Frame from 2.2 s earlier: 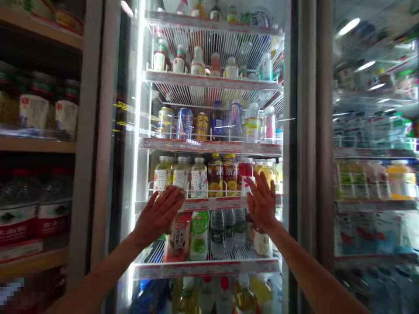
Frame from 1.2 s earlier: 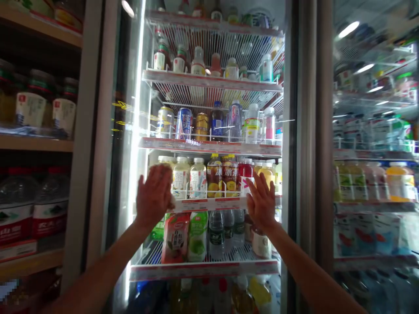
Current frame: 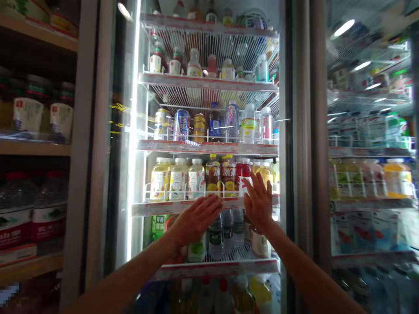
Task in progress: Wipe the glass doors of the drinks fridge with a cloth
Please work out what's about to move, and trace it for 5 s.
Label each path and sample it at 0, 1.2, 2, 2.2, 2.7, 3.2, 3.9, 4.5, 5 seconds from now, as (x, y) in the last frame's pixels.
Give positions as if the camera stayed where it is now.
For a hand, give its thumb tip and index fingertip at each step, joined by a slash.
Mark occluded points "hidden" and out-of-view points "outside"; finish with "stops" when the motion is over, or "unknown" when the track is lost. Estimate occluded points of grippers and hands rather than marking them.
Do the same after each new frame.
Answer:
small beige cloth: (211, 205) (217, 187) (226, 182) (220, 173) (206, 160) (219, 177) (181, 163) (148, 175) (178, 192)
left hand: (208, 214)/(221, 205) (216, 199)/(227, 188) (223, 193)/(233, 183) (219, 189)/(229, 178) (214, 183)/(222, 171) (220, 191)/(230, 180) (191, 179)/(197, 164) (164, 188)/(166, 171) (175, 205)/(183, 191)

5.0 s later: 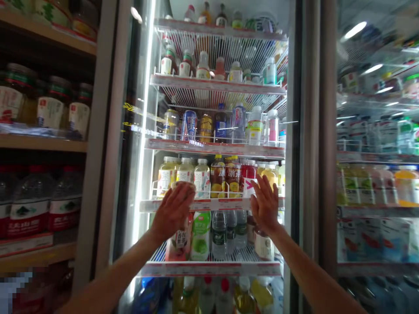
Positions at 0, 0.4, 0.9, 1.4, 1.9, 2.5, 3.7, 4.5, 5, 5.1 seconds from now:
small beige cloth: (185, 190) (183, 189) (216, 194) (208, 162) (258, 169) (275, 237) (225, 184) (292, 198) (294, 197) (268, 206)
left hand: (181, 202)/(190, 189) (182, 203)/(192, 191) (211, 202)/(223, 194) (214, 182)/(221, 169) (262, 190)/(271, 180) (276, 246)/(288, 240) (224, 201)/(225, 184) (196, 214)/(195, 199) (195, 218)/(194, 202) (195, 218)/(194, 202)

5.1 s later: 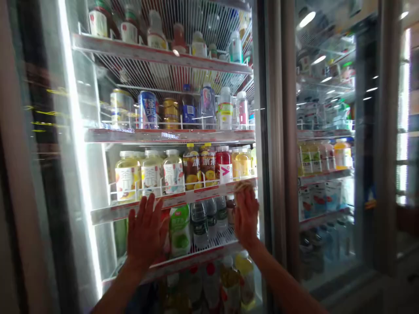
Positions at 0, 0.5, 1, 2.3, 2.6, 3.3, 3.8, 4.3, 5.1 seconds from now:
small beige cloth: (244, 189) (230, 192) (216, 186) (213, 177) (226, 176) (242, 158) (225, 153) (205, 157) (214, 141)
right hand: (239, 208)/(239, 194) (228, 215)/(224, 202) (221, 207)/(215, 193) (213, 202)/(208, 185) (225, 196)/(224, 182) (232, 180)/(232, 164) (224, 173)/(221, 157) (213, 173)/(205, 157) (216, 161)/(211, 142)

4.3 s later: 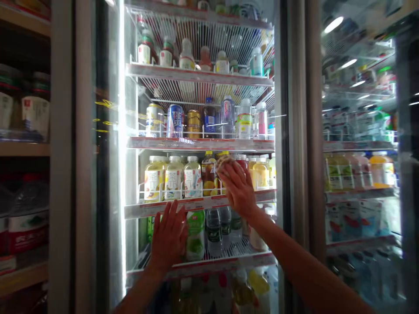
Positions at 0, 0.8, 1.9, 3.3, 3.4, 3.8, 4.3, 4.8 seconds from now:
small beige cloth: (226, 166) (235, 151) (272, 133) (200, 158) (196, 166) (200, 176) (188, 167) (162, 164)
left hand: (188, 223)/(186, 208) (188, 223)/(186, 207) (190, 170)/(186, 151) (188, 175)/(184, 157) (187, 179)/(184, 160) (177, 205)/(176, 185) (202, 187)/(197, 167) (174, 183)/(171, 166)
right hand: (233, 181)/(226, 166) (236, 169)/(232, 152) (255, 151)/(256, 133) (208, 173)/(194, 161) (207, 176)/(191, 166) (209, 187)/(194, 174) (198, 185)/(198, 156) (228, 167)/(227, 150)

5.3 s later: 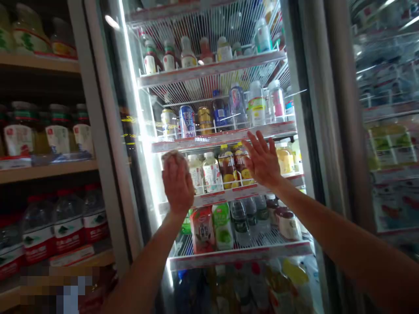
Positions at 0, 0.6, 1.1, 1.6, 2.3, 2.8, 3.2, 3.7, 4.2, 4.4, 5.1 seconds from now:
small beige cloth: (174, 160) (207, 148) (197, 135) (172, 141) (198, 146) (225, 154) (219, 158) (225, 172) (212, 178) (172, 185) (219, 204)
left hand: (188, 174)/(185, 159) (206, 162)/(211, 149) (206, 152)/(207, 137) (194, 154)/(191, 139) (207, 161)/(206, 145) (223, 168)/(226, 153) (216, 172)/(221, 158) (224, 187)/(230, 173) (214, 195)/(218, 181) (194, 195)/(187, 180) (217, 221)/(223, 208)
right hand: (244, 156)/(240, 140) (244, 157)/(243, 138) (244, 157)/(242, 138) (244, 157)/(242, 138) (245, 156)/(242, 139) (246, 158)/(243, 141) (245, 161)/(244, 142) (244, 162)/(244, 144) (246, 166)/(245, 147) (245, 171)/(244, 153) (237, 203)/(232, 187)

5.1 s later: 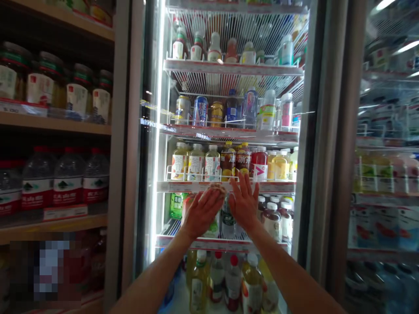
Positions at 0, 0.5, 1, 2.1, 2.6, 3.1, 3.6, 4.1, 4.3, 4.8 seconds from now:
small beige cloth: (215, 191) (213, 213) (194, 208) (251, 202) (275, 201) (292, 198) (262, 157) (266, 166) (239, 131) (249, 129)
left hand: (210, 206)/(218, 194) (204, 225)/(217, 217) (191, 225)/(201, 215) (242, 212)/(254, 205) (268, 208)/(283, 202) (284, 212)/(299, 207) (262, 180)/(275, 168) (254, 174)/(269, 167) (246, 155)/(255, 141) (250, 145)/(260, 132)
right hand: (231, 193)/(230, 178) (229, 210)/(225, 194) (233, 220)/(227, 207) (271, 207)/(273, 191) (290, 209)/(297, 192) (312, 212)/(320, 194) (290, 195)/(295, 177) (281, 172)/(286, 154) (279, 169)/(283, 151) (273, 154)/(276, 136)

